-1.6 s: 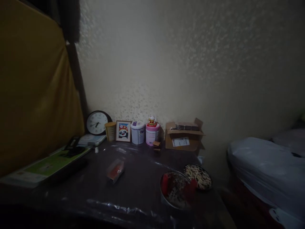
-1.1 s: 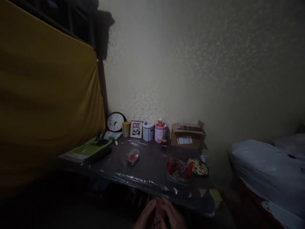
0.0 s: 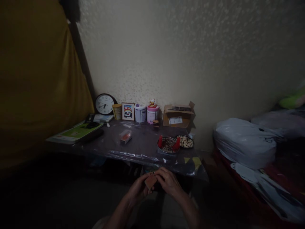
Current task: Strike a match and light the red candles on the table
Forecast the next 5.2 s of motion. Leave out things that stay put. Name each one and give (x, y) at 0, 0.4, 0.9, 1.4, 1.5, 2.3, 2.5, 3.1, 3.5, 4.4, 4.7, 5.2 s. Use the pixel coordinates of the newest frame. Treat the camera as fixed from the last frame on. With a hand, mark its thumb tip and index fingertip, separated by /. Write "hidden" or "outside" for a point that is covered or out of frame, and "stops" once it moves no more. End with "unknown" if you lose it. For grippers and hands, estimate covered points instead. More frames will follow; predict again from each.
wooden matchstick: hidden hidden hidden hidden hidden (155, 180) (157, 179) (158, 174) (158, 172) (161, 168) stops
left hand: (151, 174)/(154, 175) (151, 175)/(155, 175) (152, 178)/(156, 181) (151, 178)/(155, 179) (151, 178)/(155, 180) (151, 178)/(156, 176) (150, 176)/(156, 175) (147, 171)/(152, 170) (147, 172)/(149, 175) (148, 169)/(149, 179) stops
right hand: (158, 176)/(154, 176) (157, 178)/(155, 181) (158, 182)/(156, 185) (157, 180)/(153, 181) (157, 180)/(154, 182) (158, 180)/(157, 183) (161, 178)/(158, 180) (162, 175)/(159, 177) (158, 174)/(157, 172) (160, 171)/(160, 167) (161, 171)/(161, 166) (162, 169)/(162, 166)

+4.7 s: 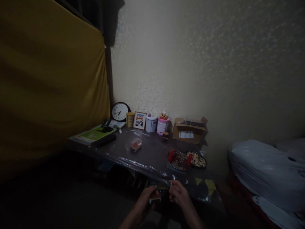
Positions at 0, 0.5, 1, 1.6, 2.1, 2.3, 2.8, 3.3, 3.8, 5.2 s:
small reddish-brown matchbox: (155, 198) (156, 197) (156, 191) (159, 189) (160, 190) (160, 189) (161, 189) (161, 190) (161, 189) (165, 184)
wooden matchstick: (171, 186) (172, 185) (173, 183) (165, 184) (165, 184) (165, 184) (166, 184) (166, 185) (166, 185) (172, 181)
left hand: (157, 185)/(158, 195) (158, 184)/(159, 195) (156, 184)/(160, 185) (158, 186)/(159, 184) (159, 187)/(160, 182) (159, 187)/(160, 184) (159, 187)/(160, 184) (160, 190)/(161, 187) (160, 188)/(161, 186) (165, 183)/(165, 184)
right hand: (170, 189)/(169, 184) (171, 187)/(171, 183) (175, 182)/(174, 181) (168, 184)/(166, 186) (168, 186)/(165, 186) (168, 186)/(166, 186) (169, 186)/(166, 186) (169, 186)/(167, 187) (169, 187)/(167, 187) (177, 185)/(173, 184)

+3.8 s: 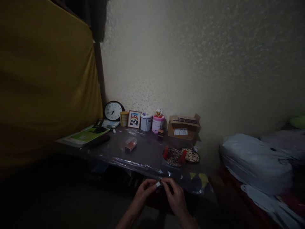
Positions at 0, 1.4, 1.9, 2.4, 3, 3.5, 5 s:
small reddish-brown matchbox: (157, 186) (161, 181) (161, 179) (156, 184) (142, 192) (141, 193) (139, 190)
wooden matchstick: (162, 181) (167, 177) (167, 177) (172, 172) (177, 168) (177, 167) (175, 162)
left hand: (156, 185)/(157, 183) (160, 180)/(161, 181) (159, 180)/(161, 179) (155, 183)/(158, 182) (141, 192)/(144, 191) (139, 192)/(143, 192) (137, 190)/(141, 190)
right hand: (165, 183)/(162, 183) (172, 181)/(168, 180) (175, 180)/(170, 179) unknown

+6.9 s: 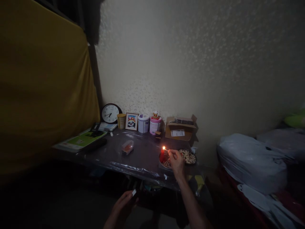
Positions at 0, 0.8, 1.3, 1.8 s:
wooden matchstick: (166, 150) (165, 150) (165, 150) (174, 147)
right hand: (170, 152)/(169, 152) (168, 152)/(167, 152) (169, 152)/(167, 152) (179, 150)/(178, 150)

